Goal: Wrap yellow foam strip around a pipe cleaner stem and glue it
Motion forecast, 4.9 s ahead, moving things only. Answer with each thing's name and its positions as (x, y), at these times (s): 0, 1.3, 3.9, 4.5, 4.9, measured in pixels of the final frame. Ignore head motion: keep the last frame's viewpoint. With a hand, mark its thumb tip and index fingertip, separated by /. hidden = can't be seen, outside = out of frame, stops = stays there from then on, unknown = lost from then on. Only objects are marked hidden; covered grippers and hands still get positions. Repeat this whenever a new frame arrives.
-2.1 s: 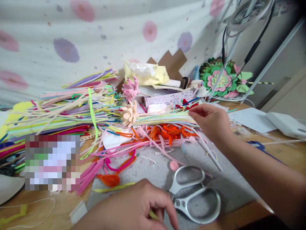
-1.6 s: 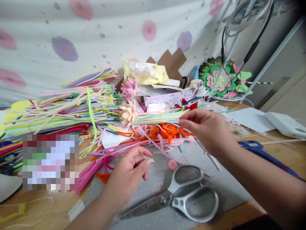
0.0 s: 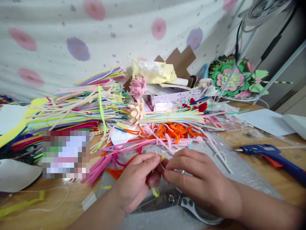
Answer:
yellow foam strip on stem: (162, 159) (159, 154) (163, 154) (153, 152) (155, 155)
blue hot glue gun: (270, 155) (270, 155) hidden (208, 150) (210, 160)
left hand: (164, 157)/(163, 169) (160, 156)/(162, 166) (164, 157)/(162, 174) (153, 154)/(157, 162) (153, 156)/(158, 164)
right hand: (172, 180)/(165, 180) (186, 154)/(190, 165) unknown

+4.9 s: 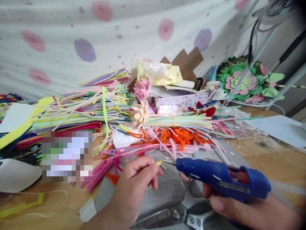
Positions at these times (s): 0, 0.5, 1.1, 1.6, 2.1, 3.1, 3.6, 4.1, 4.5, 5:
yellow foam strip on stem: (159, 164) (161, 166) (162, 167) (164, 166) (167, 168) (167, 168) outside stops
blue hot glue gun: (227, 180) (230, 183) (232, 185) (259, 160) outside outside (305, 175) stops
thin white stamen thread: hidden hidden hidden hidden hidden hidden (149, 160) (134, 156) (121, 152) hidden
left hand: (157, 165)/(163, 175) (160, 169)/(165, 182) (159, 168)/(163, 184) (163, 168)/(168, 179) (168, 172)/(170, 181) (167, 173)/(170, 182) outside outside outside outside
right hand: (208, 199)/(207, 196) (206, 200)/(208, 188) (216, 210)/(203, 174) (243, 170)/(230, 165) (301, 157)/(303, 173) (238, 152)/(235, 155) (155, 155)/(153, 158) (149, 146)/(136, 150) (117, 147)/(110, 144) (126, 147)/(114, 154)

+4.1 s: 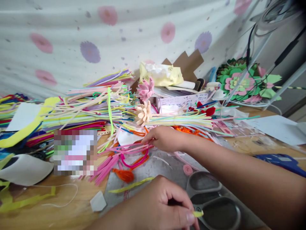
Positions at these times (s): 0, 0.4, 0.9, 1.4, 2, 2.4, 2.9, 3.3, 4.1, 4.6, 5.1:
yellow foam strip on stem: (197, 214) (198, 214) (197, 214) (169, 158) (170, 157) (169, 157) (171, 161) (173, 164) (181, 178) (182, 185) (183, 185)
thin white stamen thread: (140, 151) (128, 148) hidden hidden (176, 163) (180, 154) (179, 163) (179, 166) (182, 180) (184, 189) (187, 189)
left hand: (198, 217)/outside (195, 220)/(203, 225) (197, 221)/outside (171, 160)/(177, 166) (176, 160)/(176, 165) (170, 157)/(171, 165) (171, 162)/(172, 166) (172, 164)/(175, 170) (178, 178)/(178, 186) (179, 184)/(178, 194) (180, 185)/(179, 195)
right hand: (153, 143)/(141, 146) (125, 143)/(118, 140) (133, 144)/(121, 149) (187, 156)/(184, 157) (179, 165)/(181, 175) (181, 164)/(188, 168) (180, 170)/(186, 173) (182, 174)/(187, 174) (185, 181)/(182, 176) (185, 174)/(188, 183) (183, 175)/(188, 185)

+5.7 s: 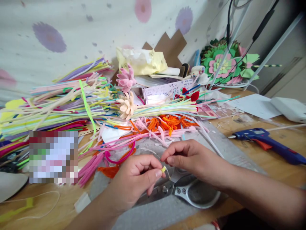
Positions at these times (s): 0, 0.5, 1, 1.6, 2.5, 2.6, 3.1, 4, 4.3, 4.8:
yellow foam strip on stem: (164, 169) (160, 165) (161, 163) (161, 163) (164, 168) (164, 167) (161, 164) stops
thin white stamen thread: (168, 174) (166, 170) (165, 165) (166, 168) (167, 171) (168, 170) hidden hidden hidden hidden
left hand: (162, 171)/(164, 179) (159, 165)/(155, 175) (159, 163)/(160, 176) (161, 163)/(160, 173) (163, 169)/(165, 175) (162, 168)/(165, 174) (159, 165)/(160, 173) (160, 168)/(162, 175) (158, 163)/(160, 174) (159, 165)/(161, 176)
right hand: (166, 161)/(161, 163) (165, 166)/(161, 167) (167, 162)/(159, 164) (162, 162)/(165, 165) (167, 153)/(166, 158) (164, 161)/(165, 162) (165, 164)/(166, 160) (168, 165)/(164, 162) (168, 159)/(166, 157) (165, 165)/(165, 158)

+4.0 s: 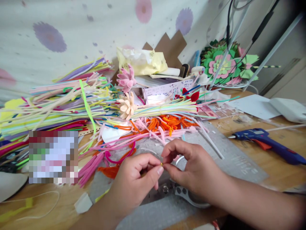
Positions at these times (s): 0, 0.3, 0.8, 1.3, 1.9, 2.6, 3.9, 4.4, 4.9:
yellow foam strip on stem: (162, 165) (161, 164) (162, 165) (162, 164) (161, 161) (156, 161) (157, 158) stops
thin white stamen thread: hidden hidden hidden hidden (165, 161) hidden hidden hidden (158, 159)
left hand: (160, 168)/(162, 175) (159, 163)/(160, 174) (159, 165)/(162, 176) (158, 165)/(161, 176) (157, 161)/(159, 172) (153, 159)/(155, 173) (154, 157)/(155, 171) (153, 157)/(154, 173) (153, 157)/(157, 165)
right hand: (168, 165)/(165, 162) (169, 158)/(166, 157) (166, 165)/(166, 157) (167, 161)/(165, 163) (170, 153)/(170, 150) (176, 164)/(163, 161) (179, 164)/(161, 158) (175, 171)/(156, 164) (173, 142)/(174, 140)

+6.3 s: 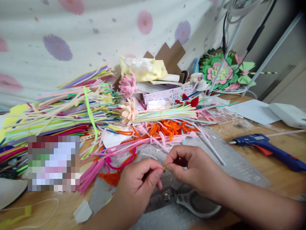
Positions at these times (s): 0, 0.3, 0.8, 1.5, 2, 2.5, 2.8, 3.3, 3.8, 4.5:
left hand: (160, 169)/(163, 181) (162, 174)/(166, 175) (158, 169)/(160, 174) (162, 171)/(163, 178) (162, 174)/(163, 181) (158, 167)/(160, 173) (161, 168)/(160, 171) (161, 171)/(160, 176) (158, 166)/(158, 171) (162, 169)/(160, 181)
right hand: (169, 168)/(167, 170) (170, 174)/(170, 173) (166, 172)/(163, 173) (163, 174)/(167, 173) (164, 176)/(171, 171) (167, 157)/(168, 165) (165, 159)/(167, 164) (164, 166)/(166, 170) (176, 145)/(179, 152) (162, 171)/(164, 170)

